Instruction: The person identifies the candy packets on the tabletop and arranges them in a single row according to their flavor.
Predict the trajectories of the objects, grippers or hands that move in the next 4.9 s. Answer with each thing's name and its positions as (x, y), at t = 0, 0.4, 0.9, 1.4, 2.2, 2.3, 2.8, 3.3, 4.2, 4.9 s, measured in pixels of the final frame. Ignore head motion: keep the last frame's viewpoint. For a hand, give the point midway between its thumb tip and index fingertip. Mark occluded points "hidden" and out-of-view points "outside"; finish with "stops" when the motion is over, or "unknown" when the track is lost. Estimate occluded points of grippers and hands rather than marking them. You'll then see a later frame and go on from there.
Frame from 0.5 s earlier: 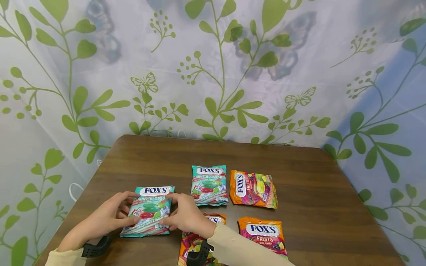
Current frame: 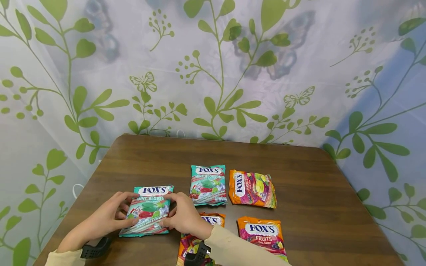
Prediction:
teal Fox's mint candy packet: (148, 211) (148, 211) (145, 207) (142, 184) (134, 166) (133, 163) (131, 157) (132, 159) (132, 159) (127, 162)
left hand: (141, 209) (141, 209) (139, 205) (136, 179) (128, 161) (128, 159) (127, 152) (126, 154) (129, 155) (155, 157)
right hand: (163, 211) (163, 212) (160, 207) (155, 185) (144, 167) (143, 164) (140, 160) (140, 162) (143, 161) (170, 163)

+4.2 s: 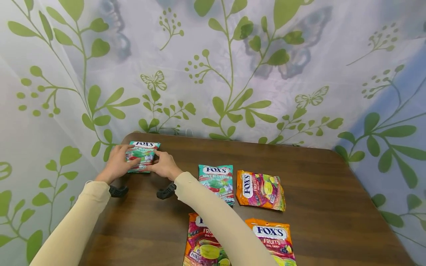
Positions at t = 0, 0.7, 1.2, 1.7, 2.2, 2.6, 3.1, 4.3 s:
left hand: (139, 153) (163, 155) (179, 164) (190, 173) (196, 180) (199, 183) (203, 185) (207, 189)
right hand: (151, 158) (178, 162) (201, 167) (218, 171) (227, 177) (229, 181) (230, 184) (229, 187)

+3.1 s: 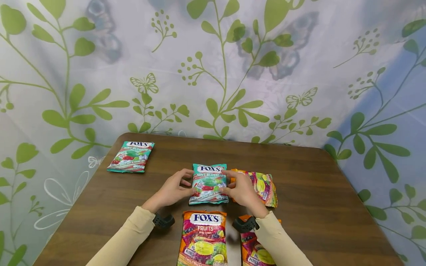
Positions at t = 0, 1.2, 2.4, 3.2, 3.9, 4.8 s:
teal Fox's mint candy packet: (209, 183) (209, 184) (201, 177) (184, 164) (172, 159) (170, 159)
left hand: (198, 182) (201, 186) (193, 177) (175, 164) (165, 158) (162, 158)
right hand: (223, 181) (222, 184) (215, 177) (197, 163) (185, 159) (182, 159)

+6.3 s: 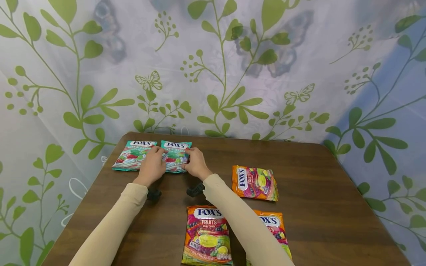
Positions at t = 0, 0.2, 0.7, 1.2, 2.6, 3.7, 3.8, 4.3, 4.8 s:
left hand: (168, 156) (173, 154) (185, 152) (206, 160) (237, 177) (241, 176) (241, 176) (243, 179) (245, 180)
right hand: (185, 159) (186, 159) (197, 160) (223, 162) (278, 174) (274, 177) stops

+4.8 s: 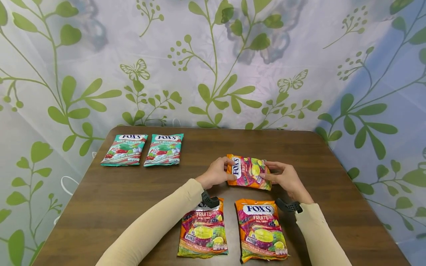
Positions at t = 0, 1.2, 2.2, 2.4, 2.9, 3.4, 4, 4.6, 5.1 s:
orange Fox's fruit candy packet: (248, 172) (245, 173) (223, 161) (219, 157) (207, 151) stops
left hand: (239, 172) (238, 171) (220, 152) (217, 148) (210, 143) (208, 141) stops
right hand: (267, 169) (263, 172) (237, 168) (231, 165) (214, 160) (208, 157) (205, 158) (205, 159) (208, 165)

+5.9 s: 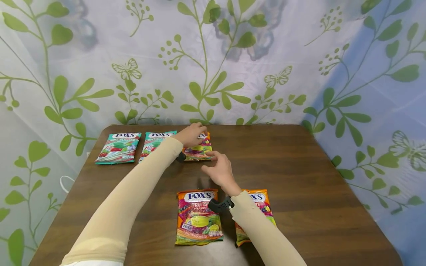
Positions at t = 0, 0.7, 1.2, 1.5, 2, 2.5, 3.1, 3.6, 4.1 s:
left hand: (209, 138) (210, 152) (195, 162) (189, 166) (181, 177) (176, 187) (181, 198) (185, 202) (187, 205)
right hand: (207, 161) (211, 166) (214, 172) (216, 177) (219, 188) (216, 198) (215, 202) (213, 206) (210, 208)

